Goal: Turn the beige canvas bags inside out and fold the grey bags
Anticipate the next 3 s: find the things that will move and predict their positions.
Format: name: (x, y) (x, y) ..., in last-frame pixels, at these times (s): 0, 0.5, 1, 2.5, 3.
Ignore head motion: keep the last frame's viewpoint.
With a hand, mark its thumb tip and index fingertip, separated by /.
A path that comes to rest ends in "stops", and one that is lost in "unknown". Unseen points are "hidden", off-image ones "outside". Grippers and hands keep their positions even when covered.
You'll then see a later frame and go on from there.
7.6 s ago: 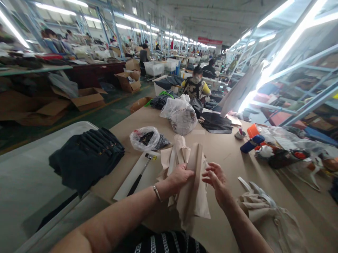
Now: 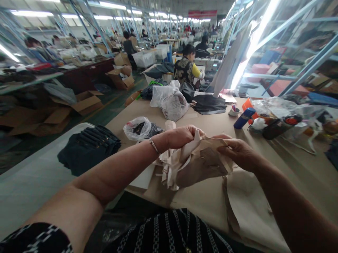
beige canvas bag: hidden (259, 188) (268, 193) (250, 194) (250, 194)
beige canvas bag: hidden hidden hidden (181, 164) (190, 163)
left hand: (202, 150)/(200, 148) (181, 147)/(180, 147) (174, 167)/(173, 169) (177, 165)/(181, 165) (178, 149)/(179, 145)

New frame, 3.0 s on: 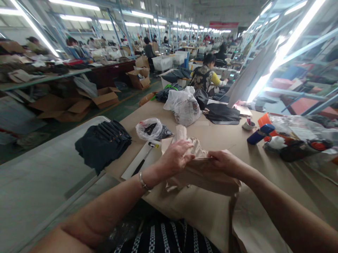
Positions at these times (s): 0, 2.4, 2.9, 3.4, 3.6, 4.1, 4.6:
beige canvas bag: (206, 176) (220, 193) (243, 203) (267, 213) (276, 218) stops
beige canvas bag: hidden hidden hidden (178, 148) (179, 147) (210, 189) (220, 166)
right hand: (212, 160)/(212, 164) (239, 167)/(242, 175) unknown

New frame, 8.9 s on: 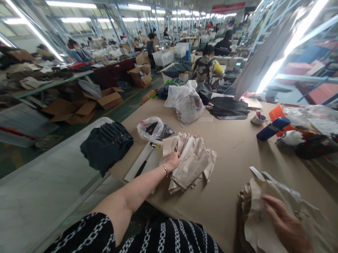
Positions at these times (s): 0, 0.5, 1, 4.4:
beige canvas bag: (190, 165) (190, 172) (197, 182) (282, 233)
left hand: (181, 160)/(180, 160) (189, 165)/(188, 168) (198, 167)/(198, 170) (183, 184)/(186, 179)

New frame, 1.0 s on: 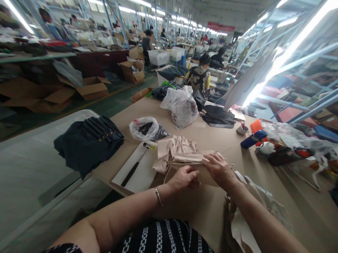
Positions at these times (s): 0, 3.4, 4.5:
beige canvas bag: (195, 184) (265, 224) (284, 237)
beige canvas bag: hidden (185, 166) (193, 186)
left hand: (198, 170)/(197, 173) (176, 187)/(179, 181) (190, 178)/(188, 176)
right hand: (206, 165)/(202, 163) (241, 207)/(238, 202) (197, 170)/(193, 176)

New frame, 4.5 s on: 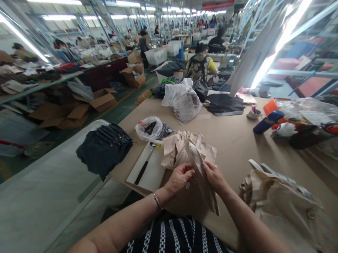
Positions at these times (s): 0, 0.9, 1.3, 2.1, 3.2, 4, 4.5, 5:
beige canvas bag: (201, 179) (209, 186) (215, 182) (227, 177) (242, 202) (252, 200) (269, 209) (282, 216)
left hand: (195, 172)/(194, 170) (214, 180)/(213, 175) (222, 194)/(226, 184) (201, 152)/(204, 154) (237, 158)/(229, 157) (209, 177)/(211, 166) (191, 160)/(190, 161) (195, 168)/(194, 159)
right hand: (202, 163)/(200, 169) (213, 179)/(209, 168) (218, 173)/(214, 172) unknown

